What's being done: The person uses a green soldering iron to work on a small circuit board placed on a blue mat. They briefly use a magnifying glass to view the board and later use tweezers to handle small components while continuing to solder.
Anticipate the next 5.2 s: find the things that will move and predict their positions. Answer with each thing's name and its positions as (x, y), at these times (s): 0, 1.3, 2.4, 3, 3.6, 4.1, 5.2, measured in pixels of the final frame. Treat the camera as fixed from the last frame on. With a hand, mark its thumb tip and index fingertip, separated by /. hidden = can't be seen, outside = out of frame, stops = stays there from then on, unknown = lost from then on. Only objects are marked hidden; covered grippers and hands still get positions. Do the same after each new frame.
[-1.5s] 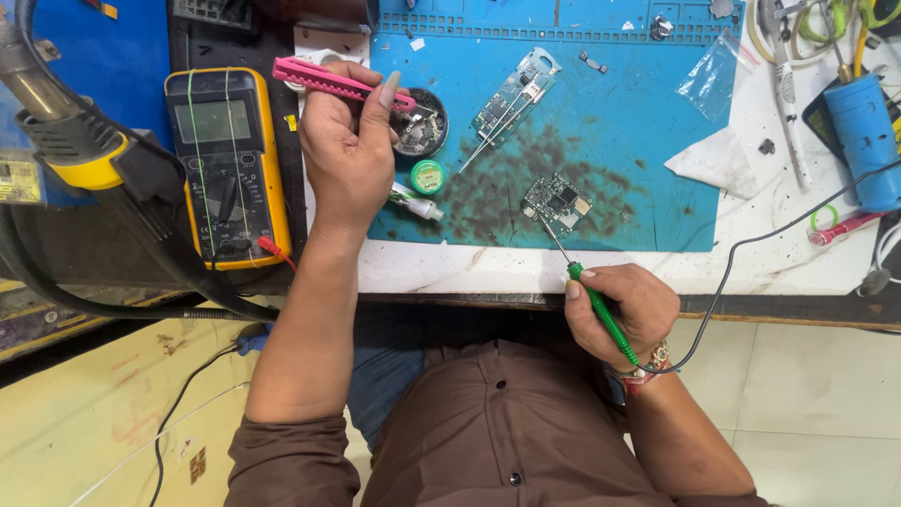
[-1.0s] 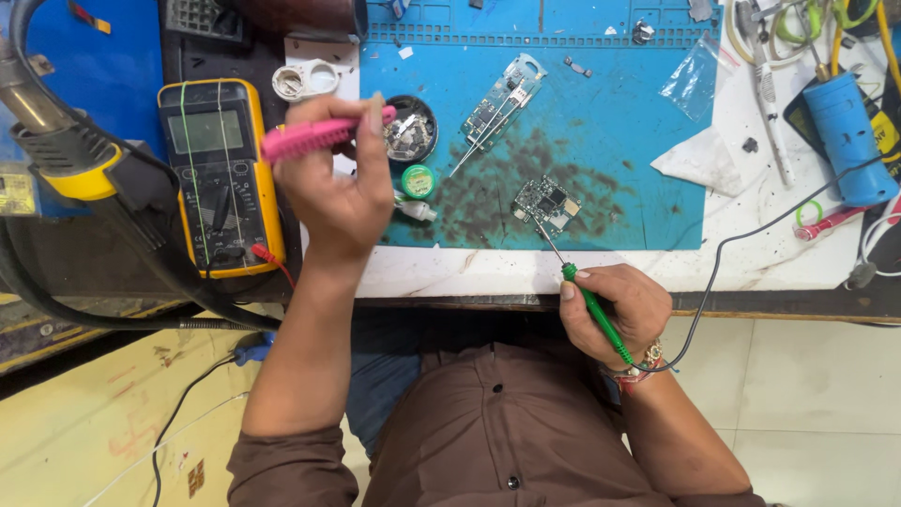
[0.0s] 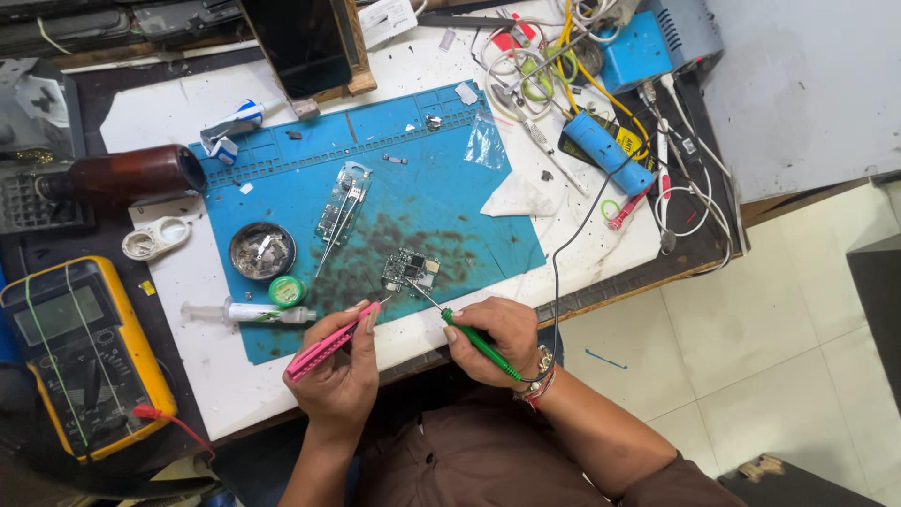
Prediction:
pink utility knife: (335, 341) (343, 319) stops
left hand: (370, 321)/(355, 309) (375, 302)/(371, 299) stops
right hand: (450, 326)/(460, 315) (454, 339)/(459, 333) stops

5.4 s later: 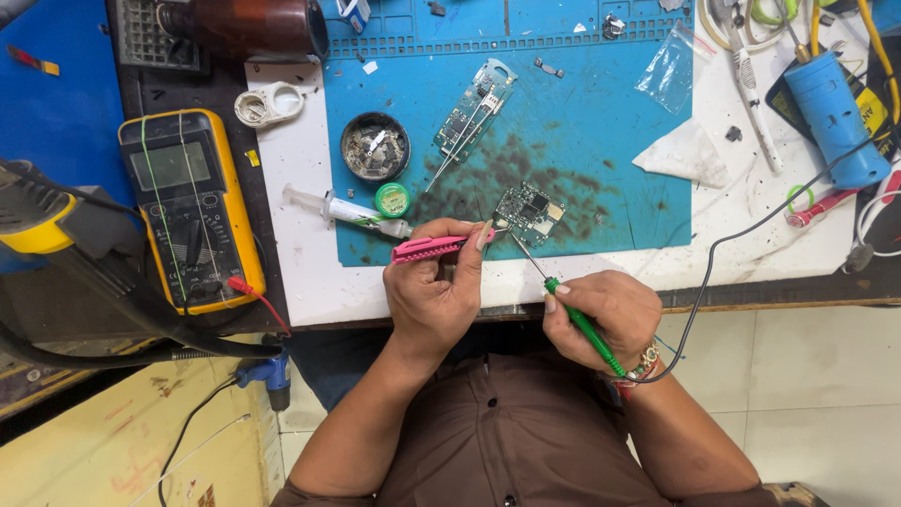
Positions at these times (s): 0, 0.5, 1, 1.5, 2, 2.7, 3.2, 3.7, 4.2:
pink utility knife: (445, 245) (445, 246) (443, 248) (443, 246) (442, 246) (443, 248) (441, 262) (503, 157) (444, 39)
green soldering iron: (579, 320) (579, 320) (577, 318) (577, 317) (578, 318) (579, 318) (596, 319) (605, 311) (606, 311)
left hand: (481, 233)/(473, 223) (481, 234)/(473, 225) (479, 233)/(472, 223) (481, 234)/(471, 222) (478, 234)/(471, 222) (481, 234)/(471, 222) (477, 244)/(465, 226) (511, 183)/(499, 121) (283, 239)/(255, 233)
right hand: (555, 290)/(564, 288) (556, 291)/(564, 288) (553, 290)/(561, 286) (554, 289)/(562, 284) (556, 291)/(564, 286) (555, 290)/(565, 285) (573, 289)/(587, 283) (582, 283)/(606, 275) (582, 286)/(605, 274)

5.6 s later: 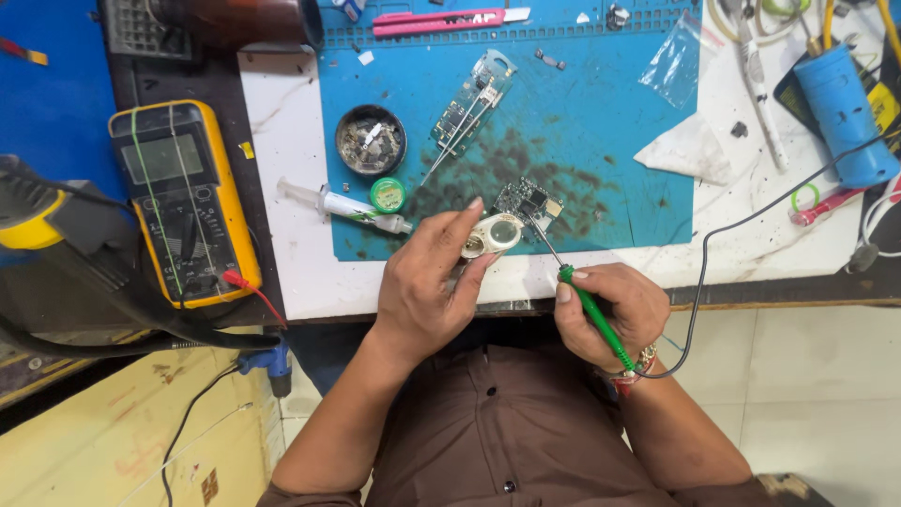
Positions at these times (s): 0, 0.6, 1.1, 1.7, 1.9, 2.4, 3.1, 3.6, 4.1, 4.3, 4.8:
left hand: (492, 255)/(481, 206) (502, 261)/(494, 222) stops
right hand: (566, 279)/(581, 271) (564, 283)/(576, 281) (561, 283)/(573, 282) (558, 287)/(567, 284) (556, 287)/(565, 282) (556, 286)/(565, 281) (555, 285)/(565, 281) (560, 288)/(568, 282) (572, 276)/(587, 271) (572, 280)/(587, 276) (565, 278)/(580, 272)

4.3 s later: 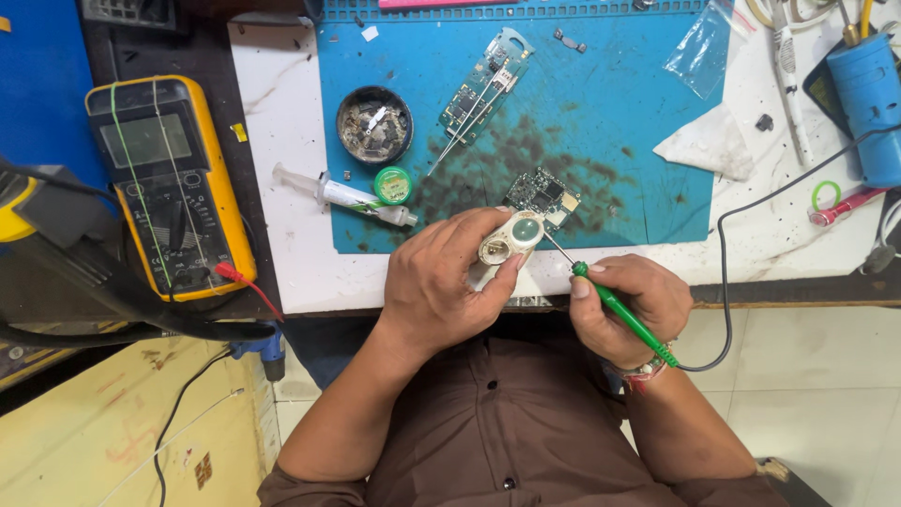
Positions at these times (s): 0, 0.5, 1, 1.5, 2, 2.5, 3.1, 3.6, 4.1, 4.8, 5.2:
green soldering iron: (615, 306) (607, 301) (607, 300) (606, 301) (609, 301) (607, 302) (604, 299) (606, 298) (625, 297) (624, 288) (610, 300)
white folding magnifying glass: (511, 238) (505, 240) (503, 242) (500, 245) (503, 243) (507, 243) (518, 243) (519, 259) (456, 199) (412, 236) (412, 236)
small square circuit board: (543, 197) (543, 197) (543, 197) (543, 197) (543, 197) (543, 197) (543, 197) (543, 197) (543, 197) (528, 180) (530, 179)
right hand: (583, 273)/(599, 269) (575, 270)/(592, 265) (575, 269)/(589, 266) (575, 269)/(590, 266) (576, 268)/(590, 264) (574, 270)/(588, 266) (573, 267)/(587, 264) (573, 266)/(590, 263) (595, 264)/(608, 255) (596, 255)/(613, 246) (577, 268)/(598, 266)

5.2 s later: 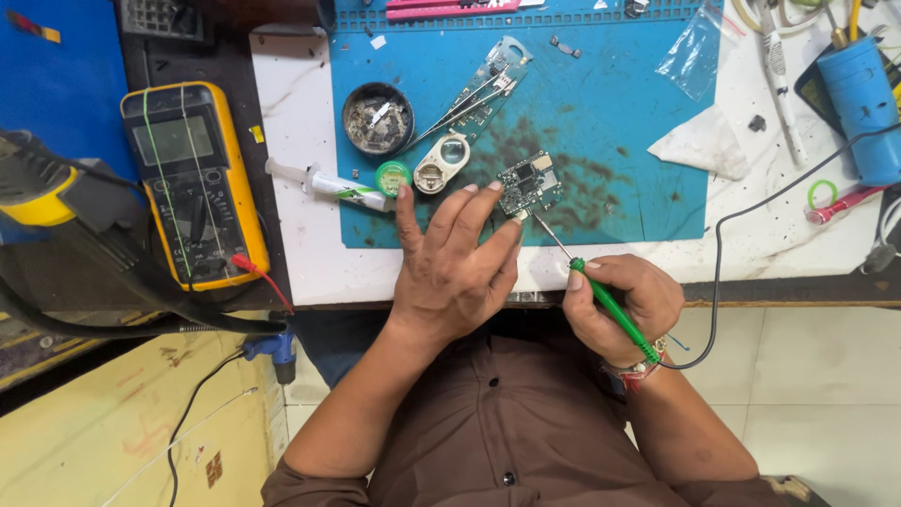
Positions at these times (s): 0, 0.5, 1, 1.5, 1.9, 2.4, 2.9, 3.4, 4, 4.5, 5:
green soldering iron: (607, 300) (566, 306) (537, 295) (521, 289) (524, 300) (580, 307) (600, 315) (601, 307) (598, 304) stops
small square circuit board: (528, 184) (490, 203) (468, 215) (458, 223) (459, 228) (507, 203) (527, 197) (529, 191) stops
left hand: (515, 249)/(514, 223) (485, 267)/(483, 237) (468, 268)/(464, 241) (457, 270)/(453, 248) (458, 280)/(454, 256) (503, 265)/(499, 237) (518, 264)/(515, 236) (519, 259)/(517, 229) stops
right hand: (575, 269)/(594, 267) (538, 281)/(555, 277) (512, 273)/(522, 271) (496, 272)/(505, 269) (500, 282)/(510, 280) (552, 283)/(567, 277) (572, 282)/(587, 278) (573, 276)/(590, 272) stops

